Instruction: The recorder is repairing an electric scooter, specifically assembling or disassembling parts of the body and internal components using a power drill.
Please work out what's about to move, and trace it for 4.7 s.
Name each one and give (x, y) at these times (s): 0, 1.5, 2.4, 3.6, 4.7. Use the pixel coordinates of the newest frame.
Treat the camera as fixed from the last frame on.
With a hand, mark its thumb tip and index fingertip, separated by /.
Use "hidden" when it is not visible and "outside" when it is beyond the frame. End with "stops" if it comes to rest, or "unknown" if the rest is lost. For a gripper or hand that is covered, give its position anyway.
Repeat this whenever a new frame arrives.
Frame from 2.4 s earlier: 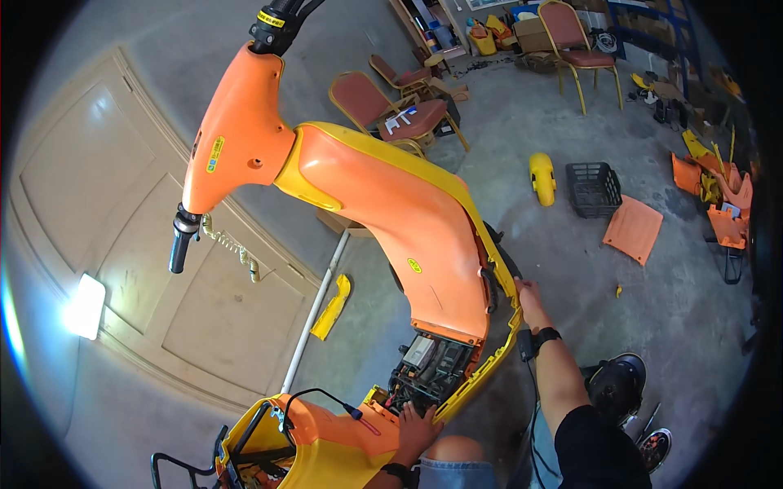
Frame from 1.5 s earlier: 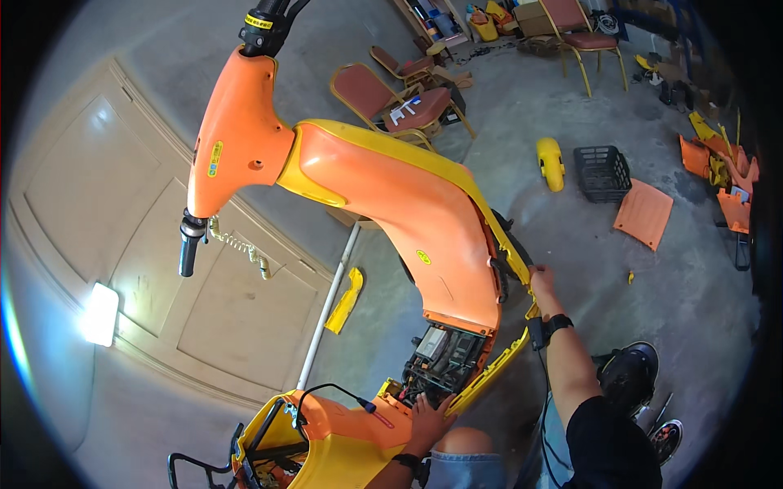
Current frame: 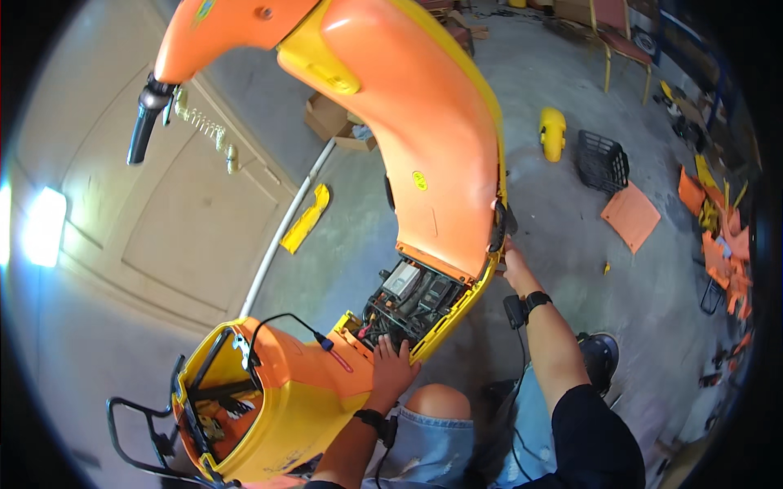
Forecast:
right hand: (506, 233)/(492, 241) (520, 225)/(505, 229) (507, 233)/(499, 229) (452, 308)/(448, 312) (497, 293)/(494, 293)

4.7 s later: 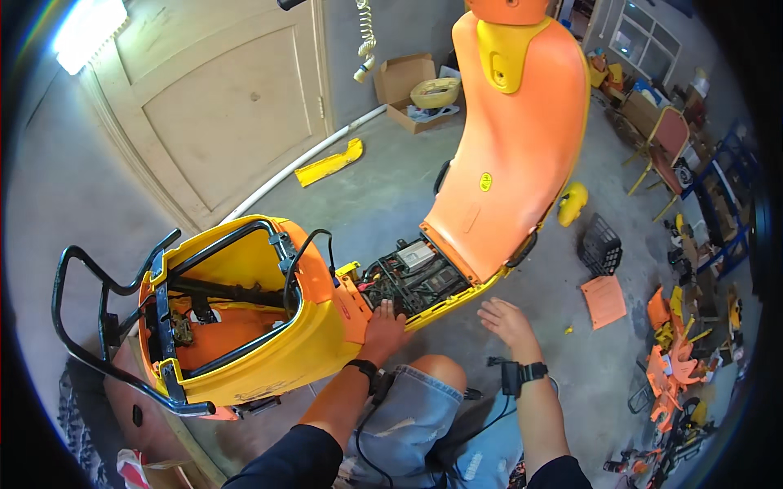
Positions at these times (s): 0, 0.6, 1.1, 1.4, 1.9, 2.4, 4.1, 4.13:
long yellow scooter side panel: (497, 279) (489, 282) (485, 285) (487, 283) (467, 284) (463, 281) (478, 280) (478, 280)
left hand: (411, 332)/(398, 320) (413, 330)/(400, 316) (410, 330)/(398, 316) (406, 329)/(393, 317) (391, 333)/(376, 322) (387, 330)/(371, 320) (394, 328)/(381, 313) (395, 328)/(381, 313)
right hand: (496, 302)/(490, 302) (503, 488)/(500, 483) outside outside outside outside (500, 410)/(500, 407) (500, 409)/(500, 406)

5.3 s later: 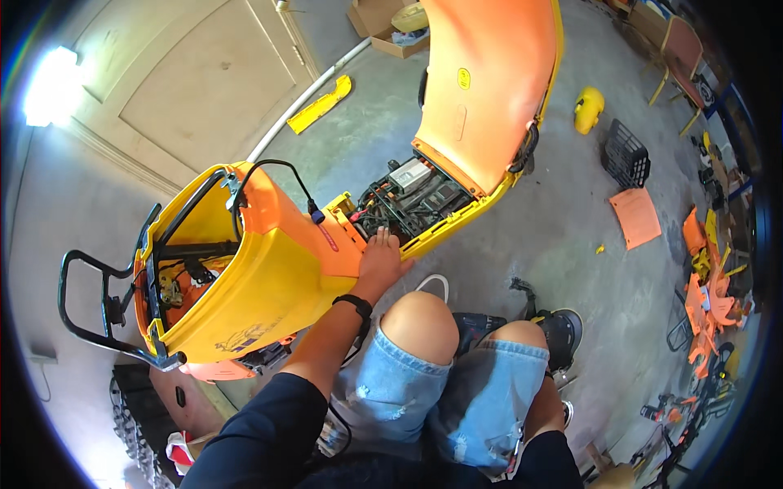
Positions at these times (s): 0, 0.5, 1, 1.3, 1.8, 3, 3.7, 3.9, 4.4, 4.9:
small dark screw: hidden hidden hidden (595, 309) (443, 243) (404, 247) stops
left hand: (412, 261)/(392, 243) (404, 260)/(389, 241) (401, 261)/(389, 245) (406, 259)/(395, 248) (409, 260)/(399, 248) (413, 259)/(402, 252) stops
right hand: (533, 341)/(534, 340) (531, 346)/(529, 349) (537, 339)/(539, 343) (604, 302)/(597, 308) (439, 243)/(441, 251) (403, 247)/(406, 248) stops

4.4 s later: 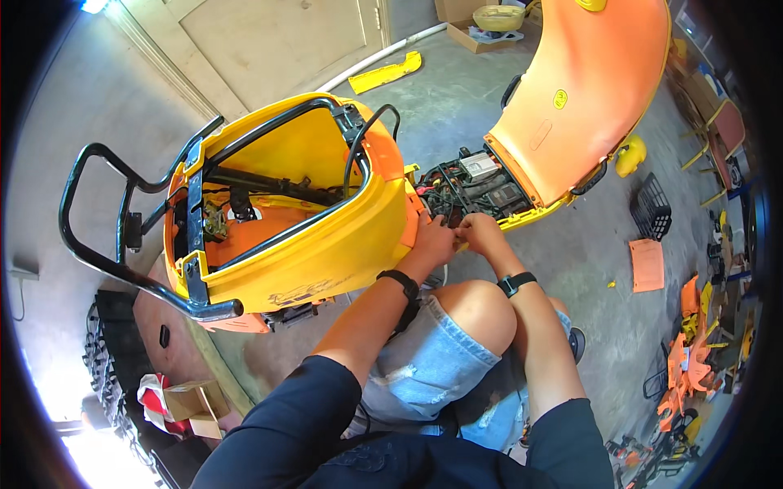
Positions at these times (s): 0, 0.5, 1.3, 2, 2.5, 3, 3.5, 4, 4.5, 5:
dark blue cordless drill: (511, 321) (511, 321) (511, 321) (511, 321) (511, 321) (511, 321) (511, 321) (493, 324) (493, 325) (595, 285)
right hand: (457, 232)/(463, 231) (461, 235)/(461, 232) (456, 229)/(465, 236) (456, 232)/(461, 235) (456, 231)/(460, 233) (455, 231)/(457, 242) (523, 255)/(520, 270) (475, 331)/(497, 330) (470, 326)/(505, 329) (586, 271)/(579, 273)

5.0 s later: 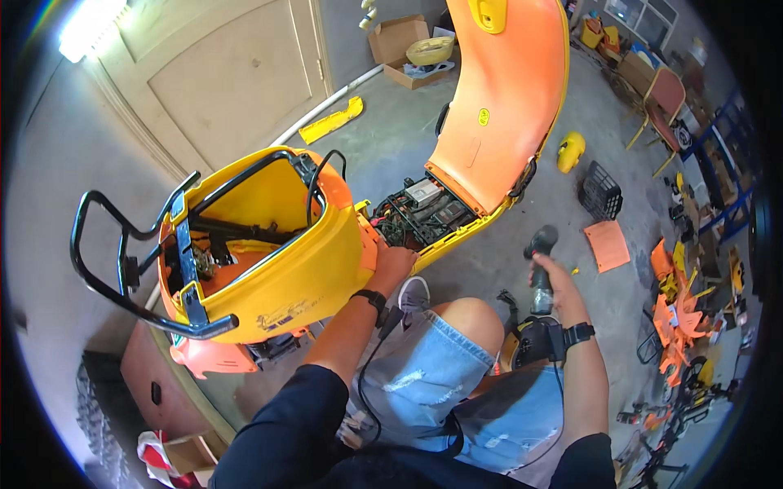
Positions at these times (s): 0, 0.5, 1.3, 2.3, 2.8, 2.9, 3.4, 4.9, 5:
dark blue cordless drill: (541, 263) (473, 240) (456, 242) (446, 245) (449, 245) stops
right hand: (537, 259)/(531, 263) (472, 232)/(467, 238) (447, 235)/(442, 243) (430, 240)/(431, 246) stops

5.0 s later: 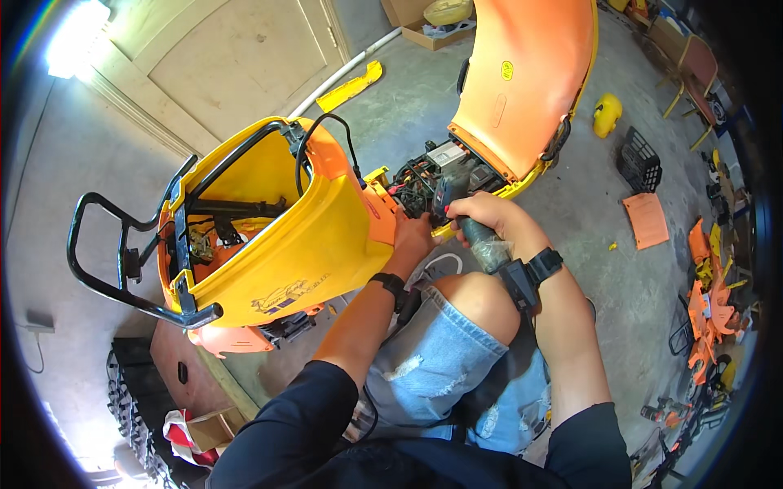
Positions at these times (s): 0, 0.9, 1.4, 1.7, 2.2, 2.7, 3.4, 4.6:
dark blue cordless drill: (469, 220) (467, 221) (470, 222) (468, 222) (466, 224) (472, 231) (551, 245) (494, 305)
right hand: (450, 210)/(454, 222) (449, 213)/(453, 223) (451, 215)/(454, 223) (448, 215)/(454, 225) (448, 220)/(454, 229) (457, 227)/(458, 232) (539, 236)/(542, 242) (474, 311)/(499, 298)

